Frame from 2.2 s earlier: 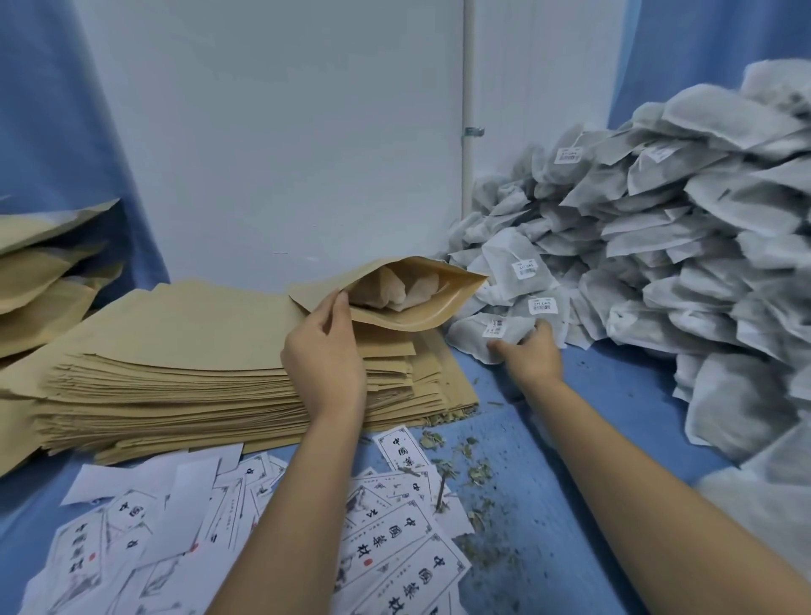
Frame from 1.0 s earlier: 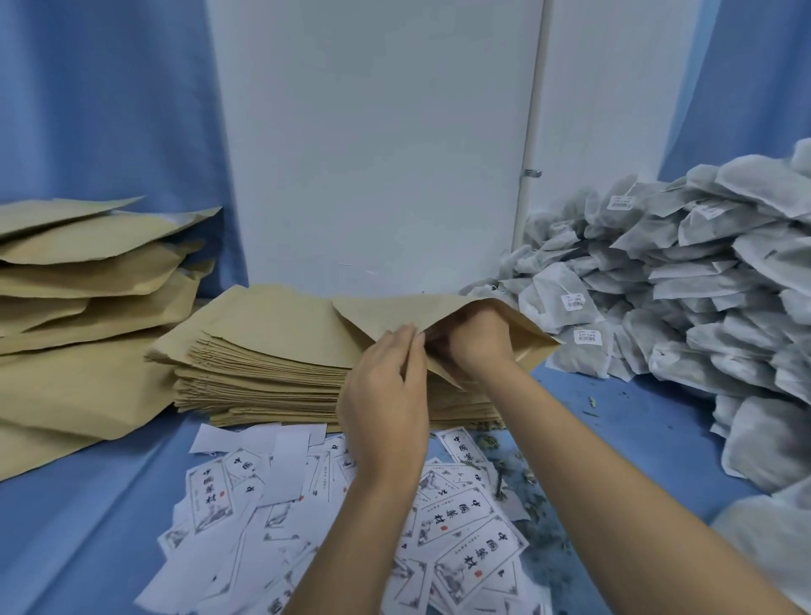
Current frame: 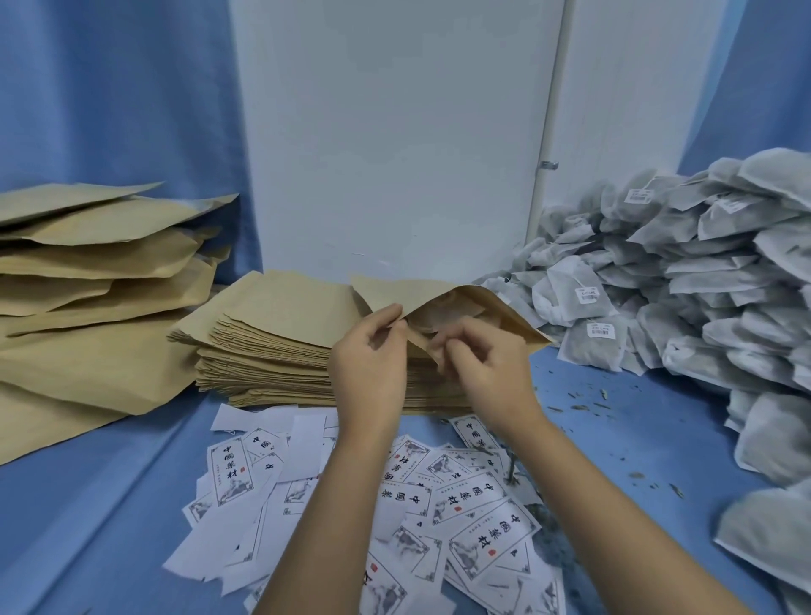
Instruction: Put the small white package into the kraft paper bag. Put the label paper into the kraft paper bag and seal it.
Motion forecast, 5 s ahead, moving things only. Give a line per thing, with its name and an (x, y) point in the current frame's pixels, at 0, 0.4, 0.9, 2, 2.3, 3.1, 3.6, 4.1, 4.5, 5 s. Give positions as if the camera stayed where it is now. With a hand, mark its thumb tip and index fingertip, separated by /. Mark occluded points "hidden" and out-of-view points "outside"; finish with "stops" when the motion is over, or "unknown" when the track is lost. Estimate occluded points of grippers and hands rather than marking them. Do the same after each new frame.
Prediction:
kraft paper bag: (444, 312) (443, 320) (443, 320) (454, 326) (464, 321) (467, 329) (465, 328) (462, 328) (460, 329) (453, 327)
left hand: (398, 320)/(404, 302) (379, 322)/(383, 305) (376, 323)/(379, 307) (407, 337)/(421, 328) (392, 311)/(411, 315) (444, 369)/(441, 377) (440, 369)/(435, 375) (441, 369)/(433, 373) (430, 369)/(420, 372) (418, 352)/(414, 360)
right hand: (447, 343)/(426, 350) (391, 466)/(409, 427) (403, 423)/(401, 427) (466, 360)/(452, 374) (446, 339)/(442, 381) (450, 360)/(454, 381) (457, 359)/(471, 379) (465, 357)/(475, 376) (474, 360)/(482, 377) (471, 356)/(479, 368)

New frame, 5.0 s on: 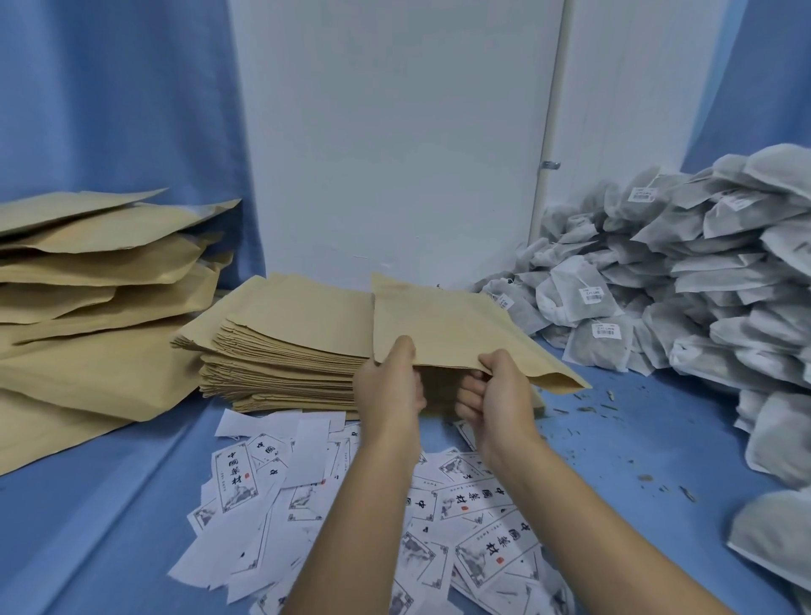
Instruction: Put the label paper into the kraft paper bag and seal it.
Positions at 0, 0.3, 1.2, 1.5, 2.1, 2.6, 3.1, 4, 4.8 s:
kraft paper bag: (456, 330) (439, 332) (387, 330) (379, 330) (370, 328) (403, 330) (433, 330) (420, 333) (155, 184)
left hand: (422, 355)/(418, 363) (435, 360)/(435, 375) (439, 369)/(432, 380) (443, 376)/(438, 386) (431, 375)/(431, 386) (422, 363)/(418, 375) (422, 357)/(418, 370) (375, 345)/(388, 351) (157, 231)/(151, 224)
right hand: (476, 359)/(483, 371) (468, 362)/(480, 377) (452, 372)/(454, 392) (449, 377)/(454, 392) (442, 376)/(457, 390) (471, 363)/(473, 382) (470, 363)/(479, 377) (439, 363)/(444, 384) (237, 251)/(247, 229)

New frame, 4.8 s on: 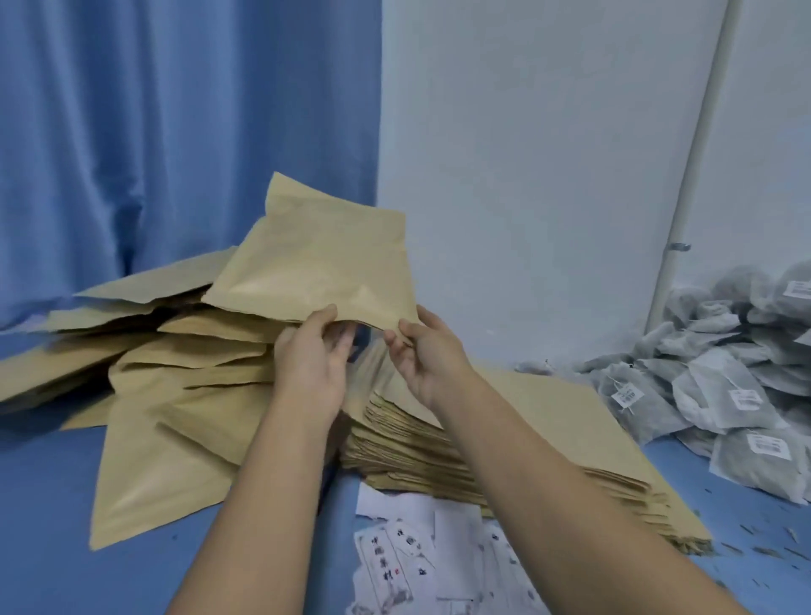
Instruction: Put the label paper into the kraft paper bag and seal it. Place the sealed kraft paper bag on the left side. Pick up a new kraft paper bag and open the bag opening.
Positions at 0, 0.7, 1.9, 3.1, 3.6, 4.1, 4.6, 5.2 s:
kraft paper bag: (323, 260) (254, 260) stops
kraft paper bag: (520, 418) (520, 418) (542, 412) (584, 451) (595, 455) (606, 462) (668, 447) (605, 434)
left hand: (336, 310)/(331, 302) (274, 324)/(275, 315) (441, 417)/(443, 377) (562, 473)/(570, 450) (565, 479)/(574, 463) (545, 477)/(565, 445) (535, 462)/(539, 429) (517, 486)/(527, 463)
right hand: (395, 330)/(400, 307) (329, 326)/(331, 311) (598, 483)/(552, 419) (573, 491)/(568, 459) (567, 485)/(575, 474) (579, 481)/(569, 472) (571, 464)/(564, 444) (636, 494)/(606, 410)

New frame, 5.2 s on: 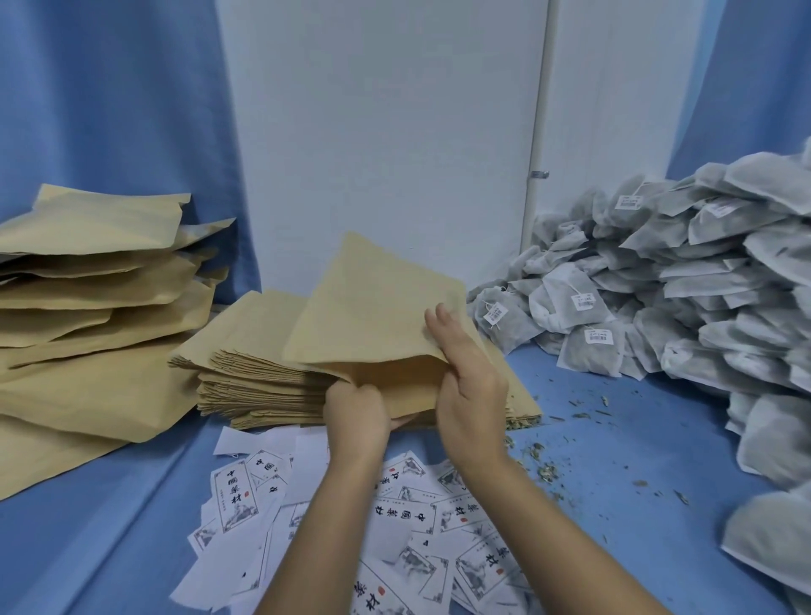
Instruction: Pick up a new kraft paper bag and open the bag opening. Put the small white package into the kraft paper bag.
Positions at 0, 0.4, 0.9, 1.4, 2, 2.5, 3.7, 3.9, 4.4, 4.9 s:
kraft paper bag: (380, 323) (385, 340) (398, 350) (401, 348) (406, 358) (393, 350) (416, 239) (427, 244) (439, 240) (440, 232)
left hand: (367, 401)/(378, 379) (356, 375)/(350, 363) (325, 353)/(322, 332) (353, 361)/(357, 308) (329, 388)/(341, 329) (343, 335)/(351, 319) (362, 232)/(374, 253) (370, 239)/(387, 264) (383, 235)/(396, 255) (389, 221)/(399, 247)
right hand: (460, 385)/(430, 315) (450, 363)/(451, 321) (476, 381)/(468, 320) (456, 364)/(457, 314) (482, 380)/(485, 321) (464, 340)/(465, 316) (469, 314)/(473, 315) (487, 331)/(495, 331) (498, 295)/(509, 317) (463, 309)/(480, 288)

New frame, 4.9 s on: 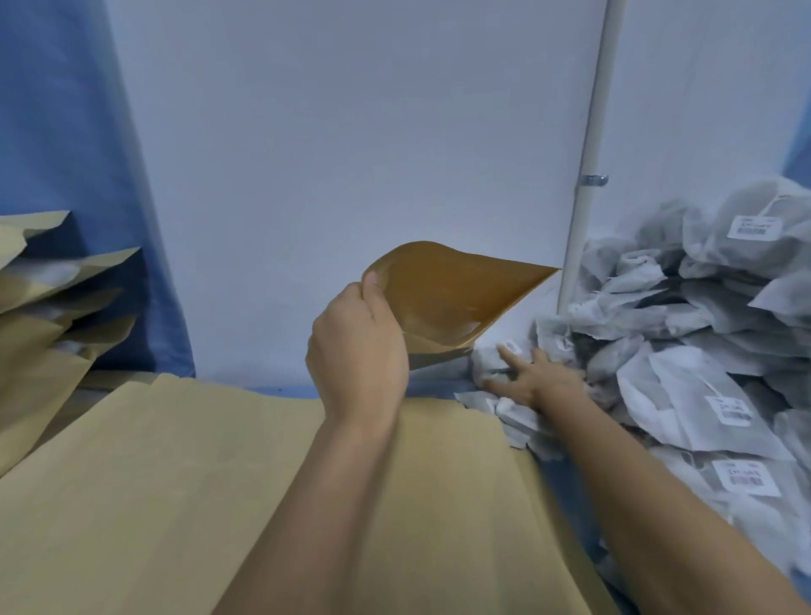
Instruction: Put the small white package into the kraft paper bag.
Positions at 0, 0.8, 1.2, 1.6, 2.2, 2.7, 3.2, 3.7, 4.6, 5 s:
kraft paper bag: (450, 294) (488, 312) (646, 370) (694, 387) hidden hidden hidden hidden outside outside
bunch of small white sachets: hidden hidden hidden hidden (632, 514) outside outside (630, 614) hidden outside
white drawstring sachet with tag: hidden (604, 529) outside outside stops
left hand: (356, 273)/(373, 324) (369, 290)/(391, 356) (418, 328)/(469, 463) (454, 348)/(517, 490) (455, 598)/outside unknown
right hand: (480, 378)/(503, 341) (553, 435)/(549, 404) (585, 560)/(579, 493) (673, 450)/(709, 385) (667, 563)/(680, 484) outside outside/(651, 573) outside unknown

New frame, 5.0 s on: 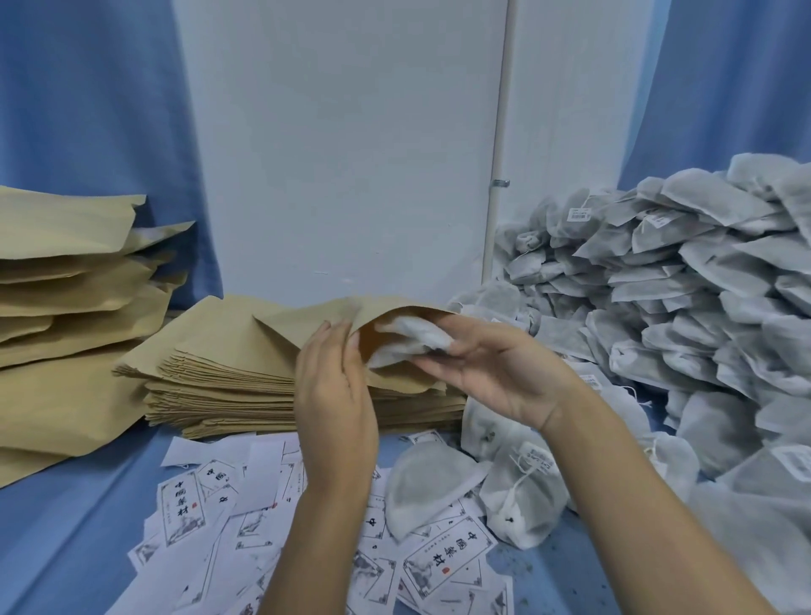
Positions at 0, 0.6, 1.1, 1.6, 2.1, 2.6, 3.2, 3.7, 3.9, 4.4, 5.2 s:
kraft paper bag: (361, 336) (395, 340) (398, 344) (392, 341) (377, 319) (374, 313) (363, 301) (345, 333) (352, 335) (365, 337) (406, 343)
bunch of small white sachets: (411, 340) (408, 355) (385, 333) (375, 324) (356, 306) (350, 302) (336, 290) hidden hidden hidden hidden
small white sachet: (428, 482) (428, 482) (428, 482) (421, 474) (428, 408) (427, 411) (441, 361) (439, 370) (419, 374) (380, 363) (400, 343)
small white sachet: hidden hidden hidden hidden (446, 354) (437, 359) (454, 331) (439, 337) (424, 344) hidden hidden
left hand: (350, 337)/(349, 323) (378, 335)/(384, 333) (338, 337)/(343, 332) (328, 334)/(334, 322) (291, 331)/(309, 318) (283, 329)/(299, 316) (265, 325)/(284, 310) (336, 334)/(331, 320) (358, 340)/(349, 329) (354, 337)/(353, 323) (368, 345)/(364, 325)
right hand: (440, 351)/(403, 329) (412, 357)/(418, 350) (411, 418)/(391, 444) (427, 455)/(426, 445) (451, 413)/(456, 421) (454, 385)/(448, 382) (452, 347)/(469, 338) (448, 350)/(419, 337) (435, 350)/(419, 351) (393, 336)/(393, 357) (455, 384)/(469, 413)

